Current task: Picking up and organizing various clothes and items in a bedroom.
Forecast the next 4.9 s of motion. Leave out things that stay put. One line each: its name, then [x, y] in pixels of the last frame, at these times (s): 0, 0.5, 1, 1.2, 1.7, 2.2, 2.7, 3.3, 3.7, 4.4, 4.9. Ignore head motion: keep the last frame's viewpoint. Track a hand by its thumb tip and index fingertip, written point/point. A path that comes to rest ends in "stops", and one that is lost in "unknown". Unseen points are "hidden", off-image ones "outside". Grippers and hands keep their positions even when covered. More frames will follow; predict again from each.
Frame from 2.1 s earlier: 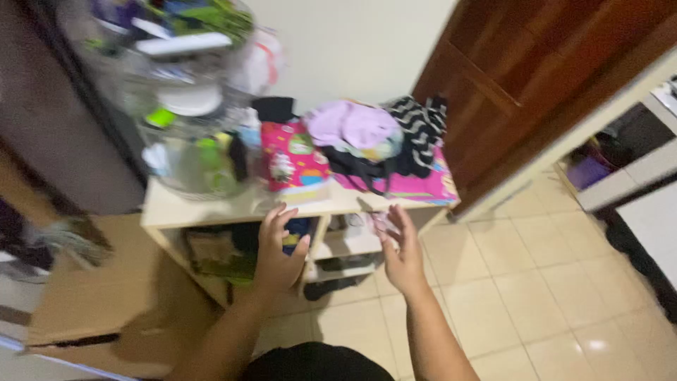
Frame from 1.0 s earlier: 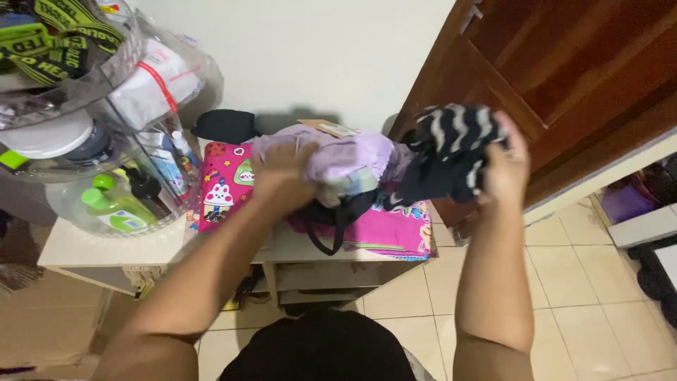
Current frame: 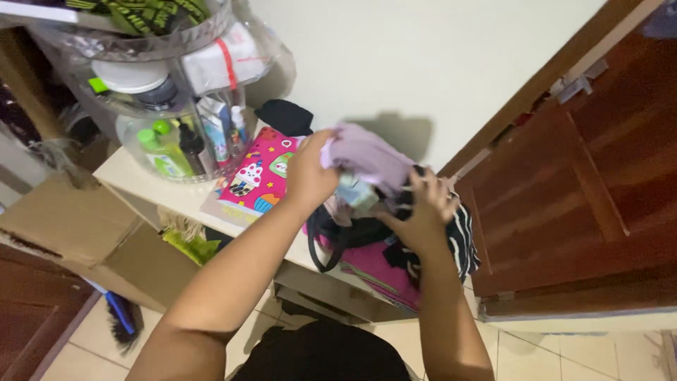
lilac garment: [368, 157] [384, 139] [411, 107] [450, 99] [467, 269] [422, 279] [414, 291] stops
green checked pants: [358, 194] [363, 162] [374, 92] [383, 156] [522, 142] [423, 199] [413, 193] [408, 214] [408, 214] [449, 209] [442, 212]
black and white striped garment: [455, 235] [450, 238] [462, 266] stops
black bag with handles: [347, 224] [347, 224] [347, 224] [347, 224] [347, 224] [346, 198] [345, 195] [340, 194] [350, 196] [363, 164] [347, 168]
right hand: [369, 218]/[407, 167] [454, 214]/[487, 195] [408, 181]/[461, 135] [408, 164]/[469, 84] [535, 164]/[527, 146] [444, 207]/[485, 195] [439, 193]/[439, 183] [386, 182]/[389, 177] [452, 158]/[447, 158] [411, 185]/[449, 169] [425, 196]/[438, 184]

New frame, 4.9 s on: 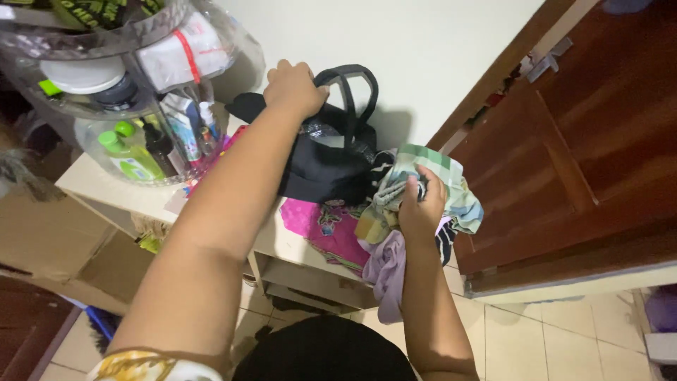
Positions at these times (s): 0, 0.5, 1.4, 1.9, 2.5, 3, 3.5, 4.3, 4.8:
green checked pants: [423, 193] [425, 185] [497, 142] [624, 157] hidden hidden hidden hidden [616, 335]
black bag with handles: [328, 157] [318, 146] [308, 137] stops
left hand: [329, 91]/[308, 79] [345, 187]/[345, 149] [445, 152]/[446, 104] unknown
right hand: [407, 180]/[419, 167] [426, 208]/[431, 179] [484, 110]/[498, 90] outside outside outside outside outside outside

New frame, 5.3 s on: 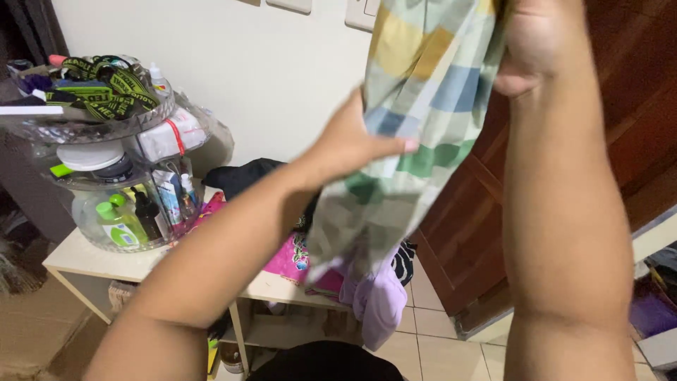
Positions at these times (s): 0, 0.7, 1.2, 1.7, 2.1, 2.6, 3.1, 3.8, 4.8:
lilac garment: [379, 298] [379, 298] [379, 298] [379, 298] [379, 298] [379, 298] [379, 298] [356, 239] [533, 188]
green checked pants: [407, 132] [381, 177] [383, 196] [365, 207] [340, 217] [317, 242] [321, 102] [292, 176] [292, 176]
left hand: [414, 149]/[393, 82] [372, 114]/[365, 92] [322, 131]/[330, 140] [360, 248]/[341, 201] [347, 244]/[343, 218] [325, 271]/[329, 238] [270, 218]/[254, 196] [300, 234]/[288, 213] [408, 71]/[413, 80]

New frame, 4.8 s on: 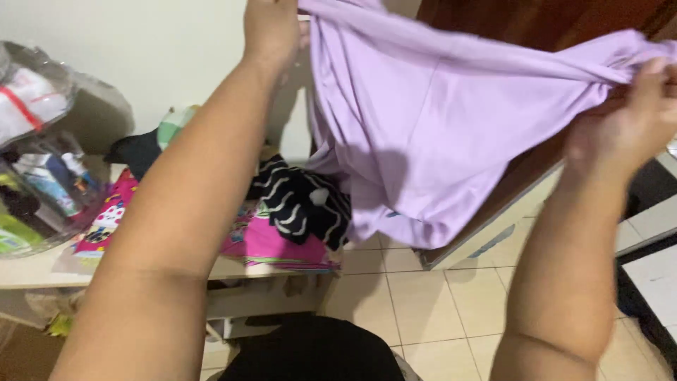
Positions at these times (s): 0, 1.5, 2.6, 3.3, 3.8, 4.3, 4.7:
lilac garment: [434, 122] outside outside [525, 356] outside outside outside
left hand: outside [271, 228]/[279, 210] [263, 307]/[272, 288] [195, 194]/[220, 190] [155, 308]/[199, 268] outside/[140, 371] [297, 306]/[294, 315]

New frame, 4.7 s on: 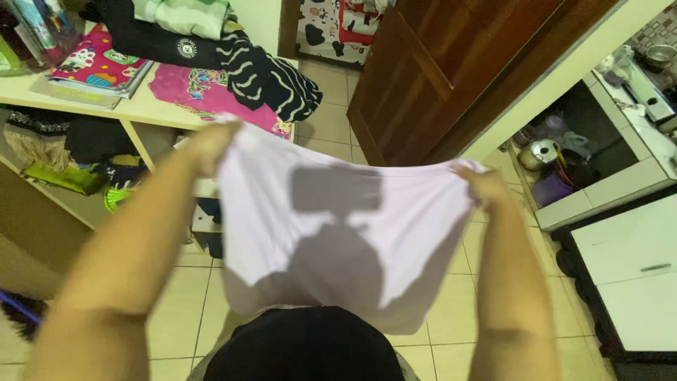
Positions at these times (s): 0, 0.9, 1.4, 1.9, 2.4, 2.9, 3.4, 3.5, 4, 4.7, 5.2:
lilac garment: [338, 233] [353, 214] [375, 226] [347, 233] [349, 210] [317, 206] [279, 216] [274, 215] [262, 191] [297, 185] [287, 227]
left hand: [245, 128]/[244, 146] [343, 218]/[323, 197] [309, 211]/[315, 210] [313, 246]/[323, 242] [280, 204]/[301, 199] [237, 189]/[260, 176] [175, 184]/[205, 163] [169, 184]/[198, 163] [189, 157]/[222, 137] [249, 186]/[228, 146] [219, 194]/[155, 152]
right hand: [450, 166]/[473, 170] [401, 175]/[390, 164] [479, 208]/[478, 183] [426, 201]/[397, 187] [443, 188]/[414, 173] [383, 189]/[380, 162] [371, 190]/[337, 135] [366, 188]/[331, 137] [346, 159]/[333, 147] [354, 191]/[357, 160] [375, 195]/[378, 179]

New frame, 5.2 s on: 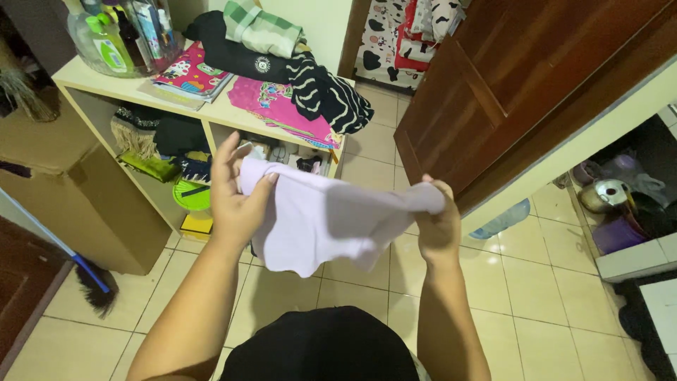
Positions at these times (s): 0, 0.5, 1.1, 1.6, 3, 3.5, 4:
lilac garment: [328, 217] [336, 249] [341, 201] [301, 192] [286, 97] [290, 73] [289, 79]
left hand: [274, 179]/[232, 136] [280, 168]/[262, 146] [280, 145]/[276, 128] [210, 130]/[199, 119] [216, 116]/[205, 98] [277, 62]/[262, 40] [288, 91]/[278, 66]
right hand: [413, 200]/[417, 185] [407, 198]/[417, 182] [400, 166]/[406, 161] [386, 153]/[391, 144] [336, 142]/[339, 138] [318, 68]/[333, 48] [301, 89]/[345, 76]

